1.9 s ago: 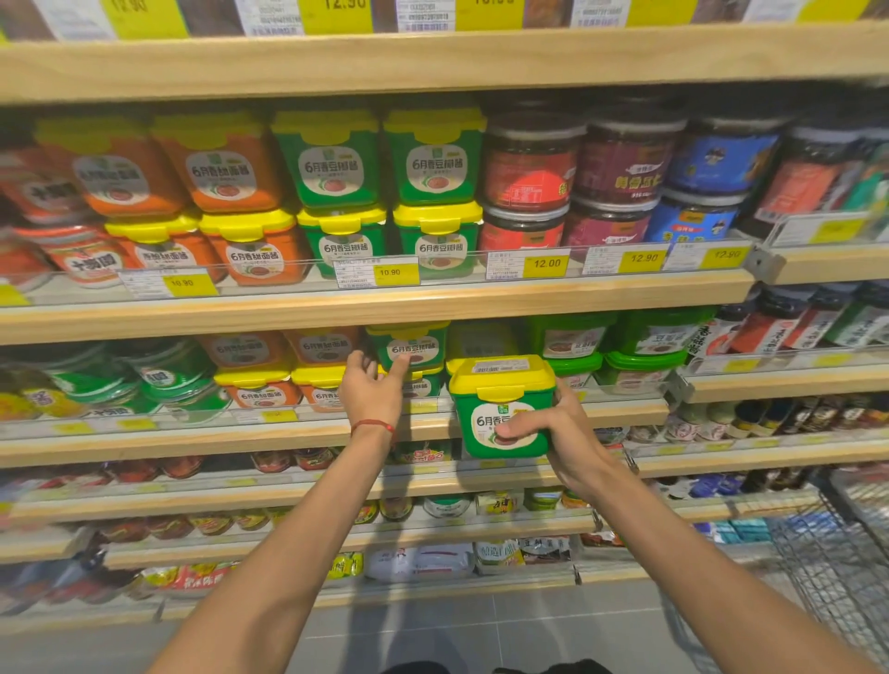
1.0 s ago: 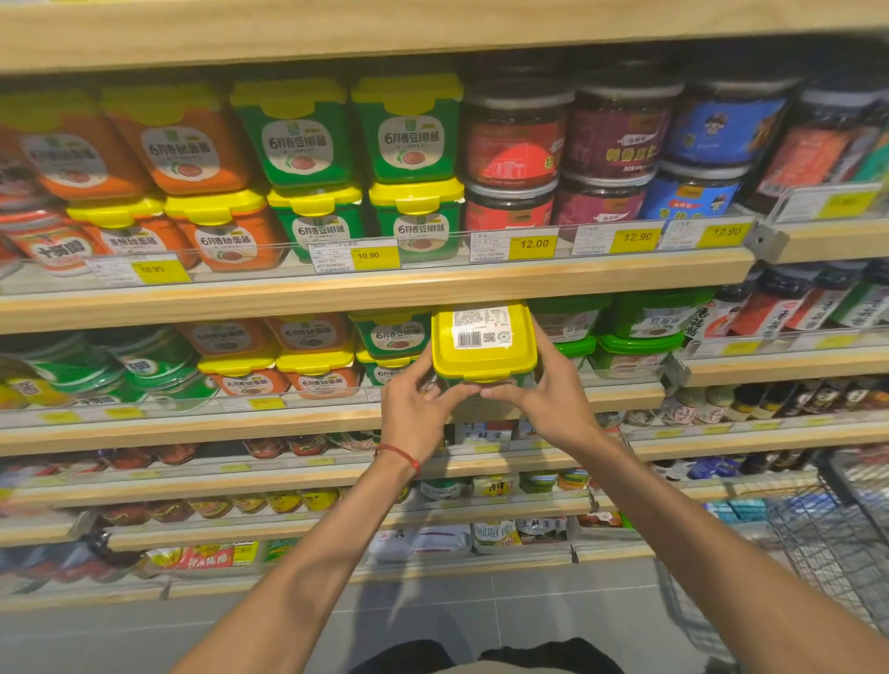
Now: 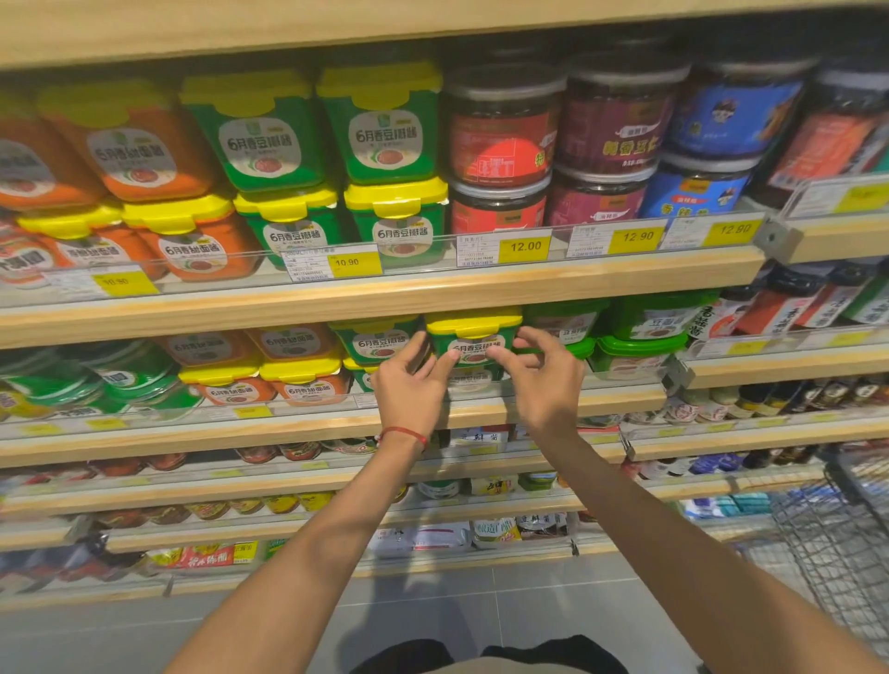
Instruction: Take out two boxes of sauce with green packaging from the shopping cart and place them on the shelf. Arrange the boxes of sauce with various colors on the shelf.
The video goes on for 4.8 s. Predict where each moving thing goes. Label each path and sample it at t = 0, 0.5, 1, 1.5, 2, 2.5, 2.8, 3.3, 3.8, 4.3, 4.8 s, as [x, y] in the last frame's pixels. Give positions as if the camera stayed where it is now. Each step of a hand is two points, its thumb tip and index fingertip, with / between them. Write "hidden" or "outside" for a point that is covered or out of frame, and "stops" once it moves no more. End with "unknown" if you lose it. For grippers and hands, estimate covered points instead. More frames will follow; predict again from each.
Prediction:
left hand: [454, 355]/[418, 335] [453, 341]/[430, 338] [452, 374]/[427, 362] [445, 407]/[421, 364] [440, 380]/[422, 360] [453, 341]/[434, 369] [451, 341]/[431, 375] [447, 343]/[438, 371] [444, 340]/[436, 370] [440, 369]/[425, 349] [367, 389]/[340, 365]
right hand: [490, 344]/[518, 328] [504, 338]/[511, 341] [506, 387]/[517, 351] [499, 409]/[508, 346] [517, 373]/[517, 346] [504, 344]/[500, 355] [503, 350]/[505, 343] [503, 367]/[503, 356] [497, 371]/[497, 351] [498, 382]/[503, 337] [417, 410]/[427, 366]

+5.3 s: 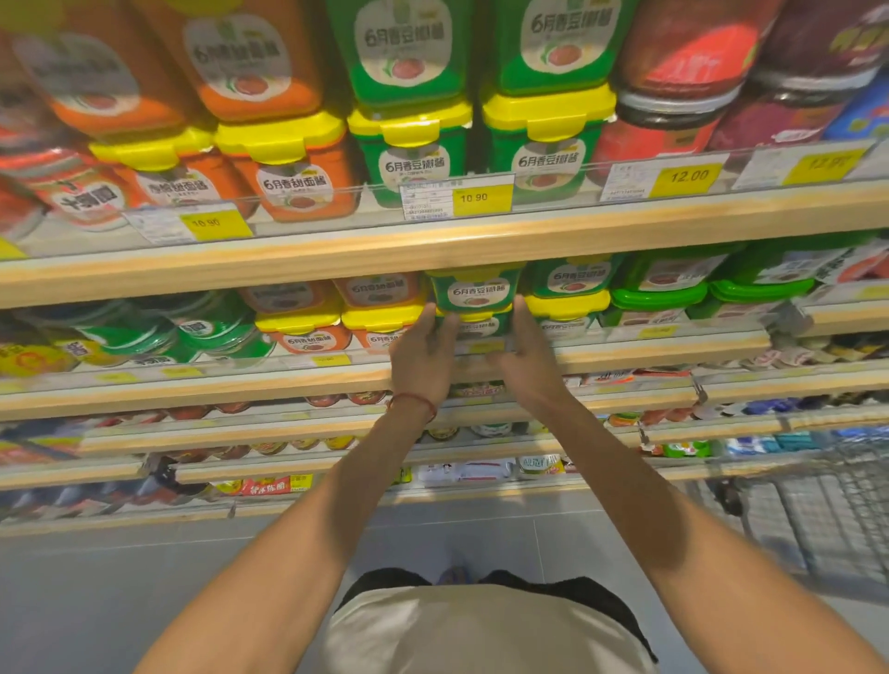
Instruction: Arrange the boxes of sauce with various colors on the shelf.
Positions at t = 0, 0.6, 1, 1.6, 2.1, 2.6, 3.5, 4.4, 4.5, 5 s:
left hand: [450, 310]/[451, 319] [448, 315]/[438, 334] [456, 302]/[424, 333] [453, 292]/[432, 326] [453, 308]/[432, 331] [365, 349]/[359, 324] [343, 327]/[346, 310] [368, 306]/[343, 336] [361, 300]/[342, 335] [357, 304]/[338, 336]
right hand: [492, 354]/[511, 294] [507, 322]/[513, 296] [498, 297]/[518, 299] [498, 287]/[522, 289] [497, 302]/[521, 285] [445, 359]/[455, 327] [414, 335]/[423, 304] [390, 314]/[399, 303] [397, 313]/[405, 311] [393, 299]/[405, 313]

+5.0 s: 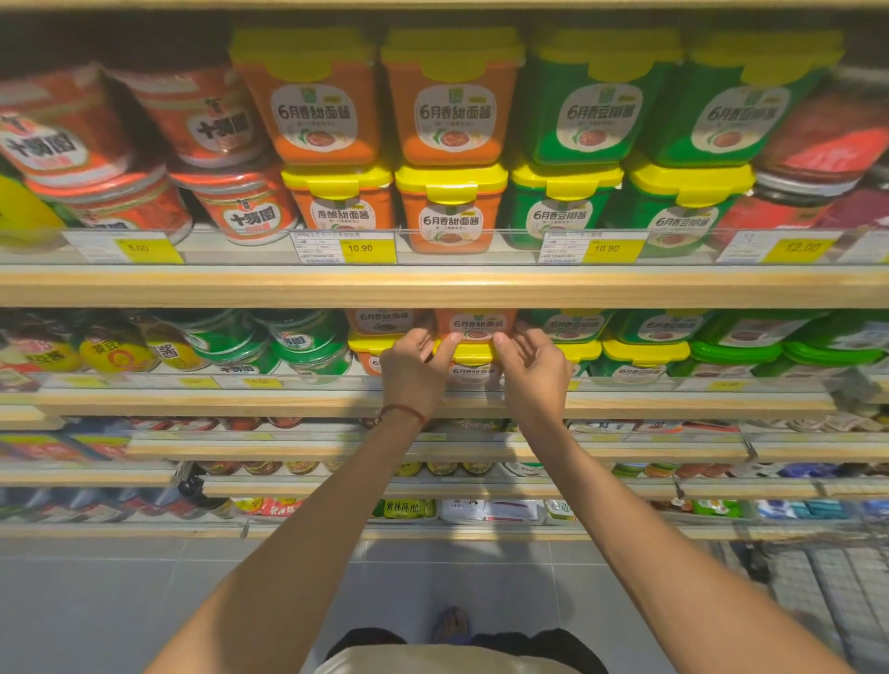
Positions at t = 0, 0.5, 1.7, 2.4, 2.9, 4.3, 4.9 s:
left hand: [456, 334]/[432, 362] [372, 368]/[363, 352] [360, 366]/[343, 372] [364, 322]/[348, 359] [360, 332]/[340, 368] [796, 258]/[765, 224] outside
right hand: [493, 333]/[499, 346] [422, 379]/[440, 352] [410, 368]/[429, 341] [410, 326]/[417, 352] [406, 333]/[410, 347] [856, 269]/[856, 251] outside

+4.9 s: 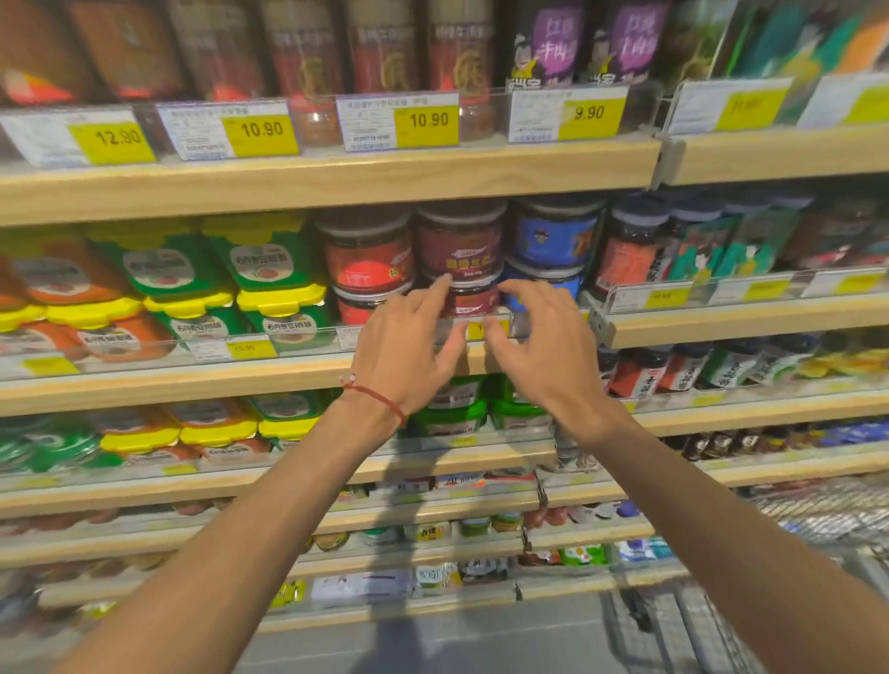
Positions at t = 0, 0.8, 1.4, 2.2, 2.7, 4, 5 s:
left hand: [462, 320]/[443, 277] [453, 298]/[445, 286] [449, 280]/[440, 290] [459, 272]/[439, 309] [383, 296]/[378, 277] [357, 282]/[336, 281] [251, 303]/[217, 268]
right hand: [491, 316]/[503, 286] [487, 295]/[494, 294] [492, 281]/[493, 290] [492, 291]/[497, 276] [453, 312]/[449, 283] [397, 299]/[405, 298] [317, 315]/[332, 272]

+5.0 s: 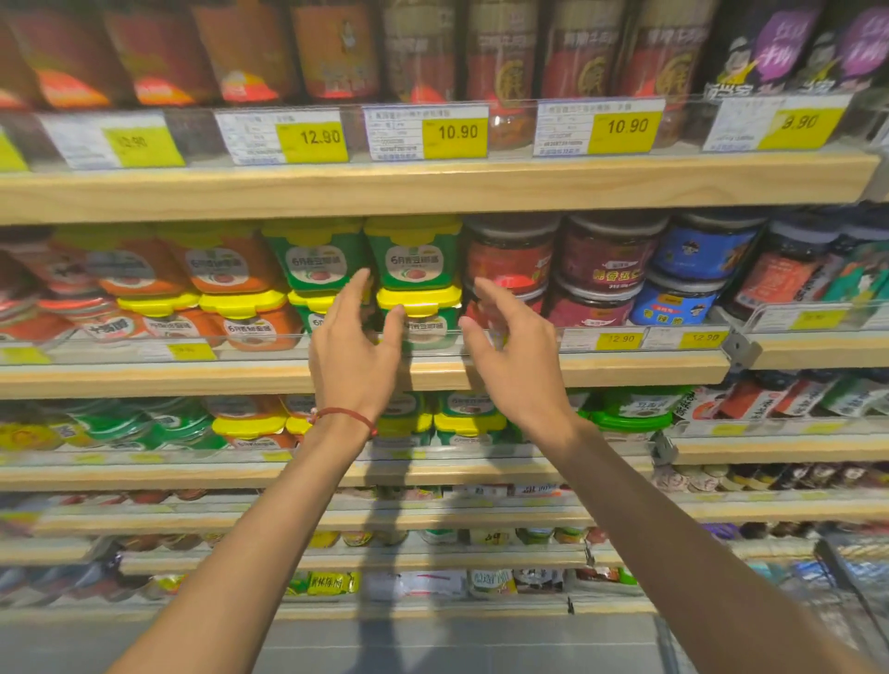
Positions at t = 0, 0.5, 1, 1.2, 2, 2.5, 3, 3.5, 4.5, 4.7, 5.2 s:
left hand: [399, 303]/[366, 266] [410, 300]/[379, 297] [406, 295]/[378, 276] [406, 292]/[384, 283] [404, 288]/[380, 306] [402, 297]/[383, 281] [292, 304]/[268, 268] [292, 270]/[291, 294] [313, 299]/[285, 274] [295, 308]/[273, 279] [195, 285]/[176, 264]
right hand: [465, 319]/[477, 276] [429, 298]/[438, 298] [428, 299]/[445, 304] [435, 295]/[452, 310] [432, 292]/[452, 306] [434, 301]/[446, 281] [351, 310]/[370, 270] [344, 274]/[367, 280] [338, 299]/[369, 273] [331, 307]/[355, 275] [237, 294]/[279, 257]

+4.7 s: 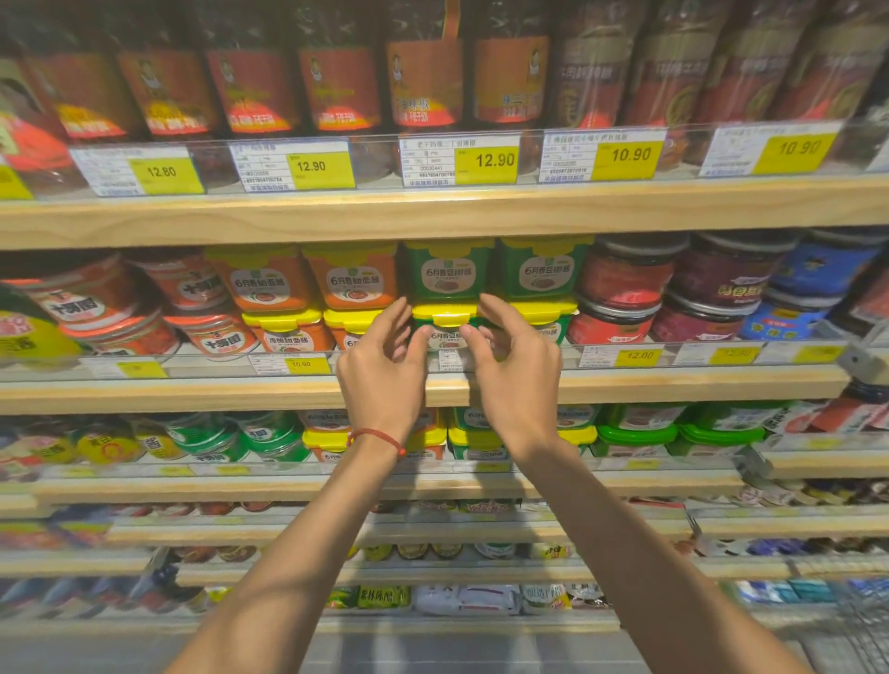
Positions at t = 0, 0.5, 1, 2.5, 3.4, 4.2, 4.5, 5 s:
left hand: [428, 326]/[402, 297] [339, 304]/[312, 283] [337, 293]/[328, 318] [330, 329]/[315, 300] [253, 298]/[234, 338] [271, 326]/[253, 334] [273, 324]/[260, 325] [272, 323]/[257, 303]
right hand: [466, 325]/[484, 292] [380, 313]/[412, 275] [372, 285]/[401, 288] [365, 327]/[390, 297] [292, 293]/[313, 309] [290, 317]/[321, 302] stops

